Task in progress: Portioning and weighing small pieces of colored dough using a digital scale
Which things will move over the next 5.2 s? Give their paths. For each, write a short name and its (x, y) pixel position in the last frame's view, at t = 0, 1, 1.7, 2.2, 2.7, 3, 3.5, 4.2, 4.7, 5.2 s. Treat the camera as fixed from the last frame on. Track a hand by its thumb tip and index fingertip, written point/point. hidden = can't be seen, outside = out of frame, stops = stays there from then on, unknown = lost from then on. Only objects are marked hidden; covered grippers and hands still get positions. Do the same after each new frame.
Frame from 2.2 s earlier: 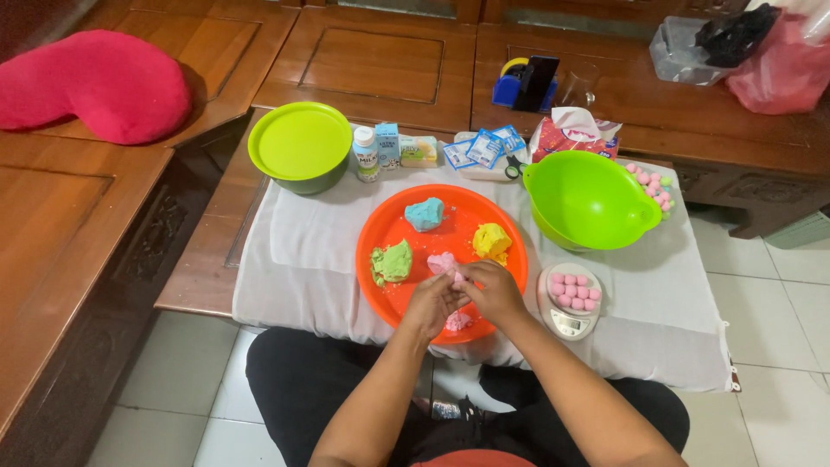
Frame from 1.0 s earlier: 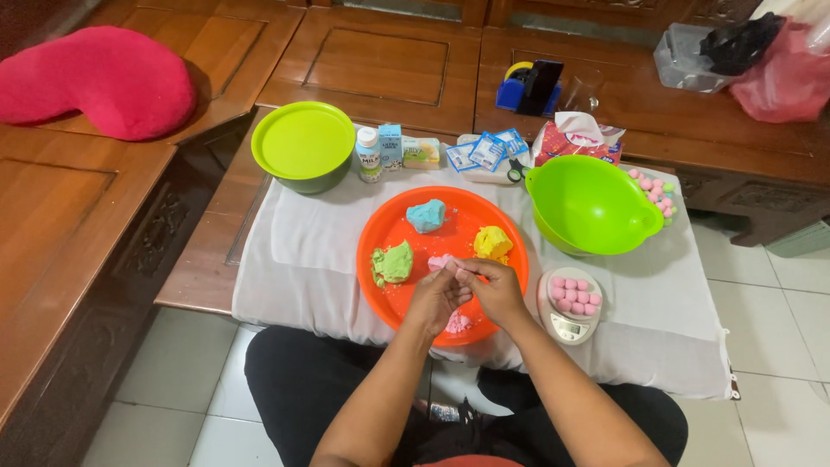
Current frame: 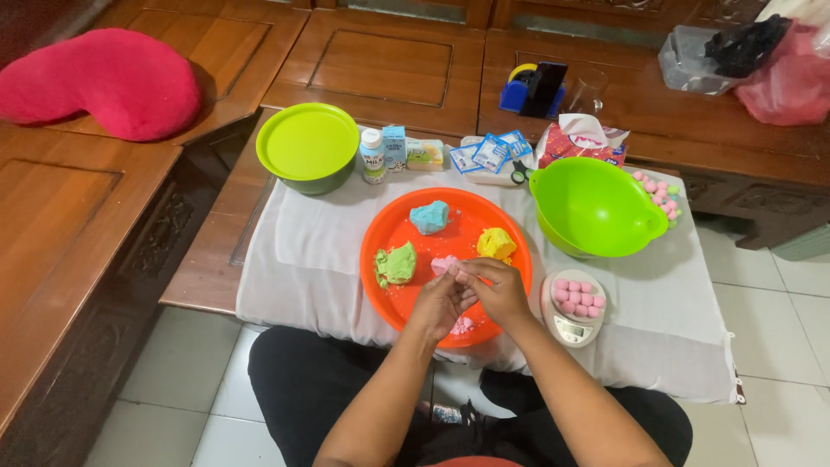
small pink dough ball: (456, 271) (461, 270) (463, 267) (461, 262) (463, 263) (459, 262) (460, 264) (467, 266) (592, 267) (601, 282)
right hand: (460, 277)/(458, 267) (464, 273)/(461, 261) (466, 273)/(466, 260) (470, 268)/(465, 258) (467, 267)/(464, 260) (465, 270)/(465, 257) (465, 273)/(467, 264) (473, 276)/(474, 264) (586, 268)/(596, 258) (604, 284)/(602, 278)

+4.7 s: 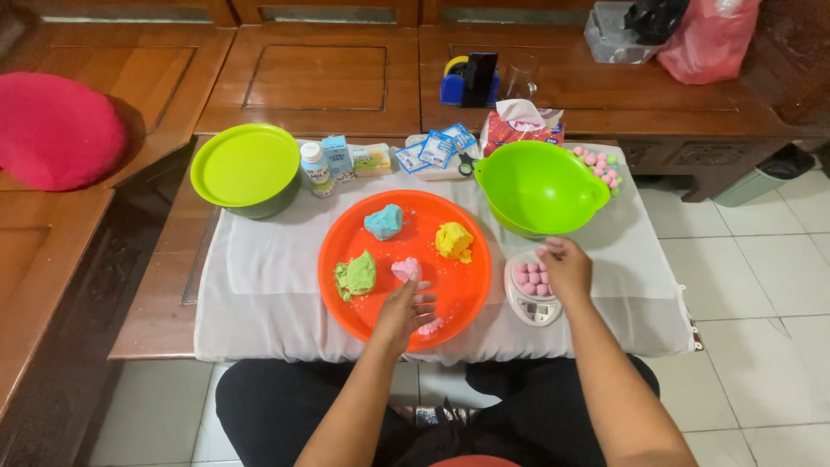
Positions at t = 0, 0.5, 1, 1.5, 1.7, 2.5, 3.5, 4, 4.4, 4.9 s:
pink dough lump: (406, 270) (406, 270) (406, 270) (406, 270) (405, 272) (433, 306) (448, 292) (455, 291) stops
small pink dough ball: (542, 252) (555, 263) (556, 266) stops
small pink dough piece: hidden hidden hidden hidden hidden hidden (412, 302) (387, 308) (386, 309) (396, 309)
left hand: (413, 274)/(426, 284) (410, 281)/(419, 291) (401, 281)/(409, 288) (369, 283)/(381, 285) (373, 285)/(385, 289) (404, 269)/(425, 291) (403, 282)/(417, 306) (375, 282)/(382, 300) (373, 284)/(380, 300) (389, 289)/(394, 288)
right hand: (538, 252)/(546, 241) (559, 264)/(556, 258) (561, 264)/(558, 256) (513, 257)/(515, 254) (404, 289)/(416, 257) (437, 318)/(436, 300) (450, 307)/(447, 282) (412, 279)/(407, 269) (412, 298)/(412, 294) (429, 326)/(418, 311)

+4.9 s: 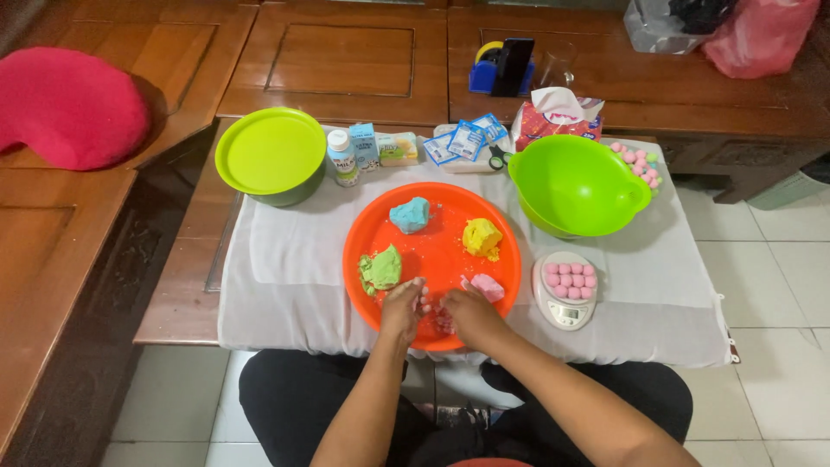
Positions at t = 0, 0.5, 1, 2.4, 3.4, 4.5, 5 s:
small pink dough ball: (589, 270) (589, 270) (589, 270) (589, 270) (593, 268) (605, 259) (605, 259)
small pink dough piece: (424, 300) (452, 301) (456, 296) hidden (439, 292) (444, 294) (439, 288)
left hand: (418, 279)/(422, 278) (444, 264)/(463, 290) (448, 276)/(452, 303) (433, 276)/(445, 297) (435, 276)/(437, 272) (447, 281)/(447, 272) (430, 267)/(443, 276)
right hand: (456, 319)/(445, 303) (462, 312)/(451, 295) (459, 302)/(459, 297) (465, 297)/(468, 297) (597, 269)/(600, 261) (609, 260)/(612, 258) (608, 259)/(609, 258)

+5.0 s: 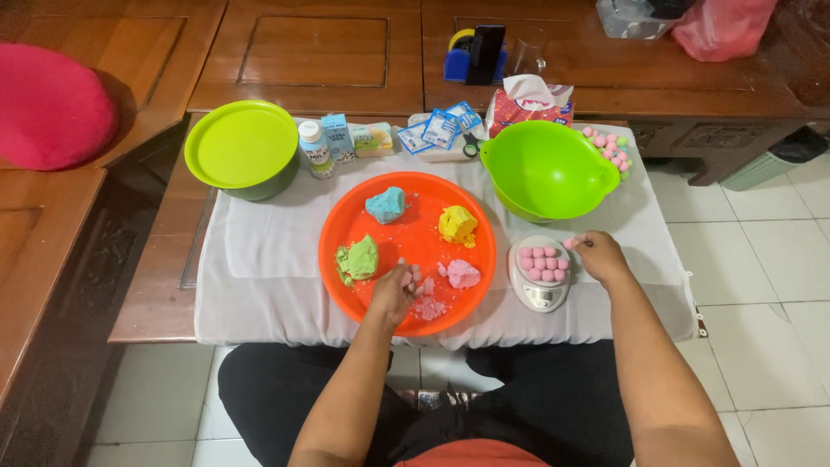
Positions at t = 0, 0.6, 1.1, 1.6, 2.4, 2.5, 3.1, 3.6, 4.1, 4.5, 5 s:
small pink dough ball: (571, 243) (568, 245) (563, 252) (561, 252) (546, 241) (547, 240) (444, 292) (447, 291) (447, 292) (448, 290) (545, 243)
right hand: (573, 242)/(575, 241) (572, 247)/(573, 247) (570, 254)/(568, 251) (574, 246)/(572, 245) (546, 244)/(543, 249) (547, 241)/(545, 244) (446, 291)/(446, 294) (449, 290)/(450, 294) (447, 288)/(450, 293) (449, 287)/(450, 291) (544, 242)/(546, 240)

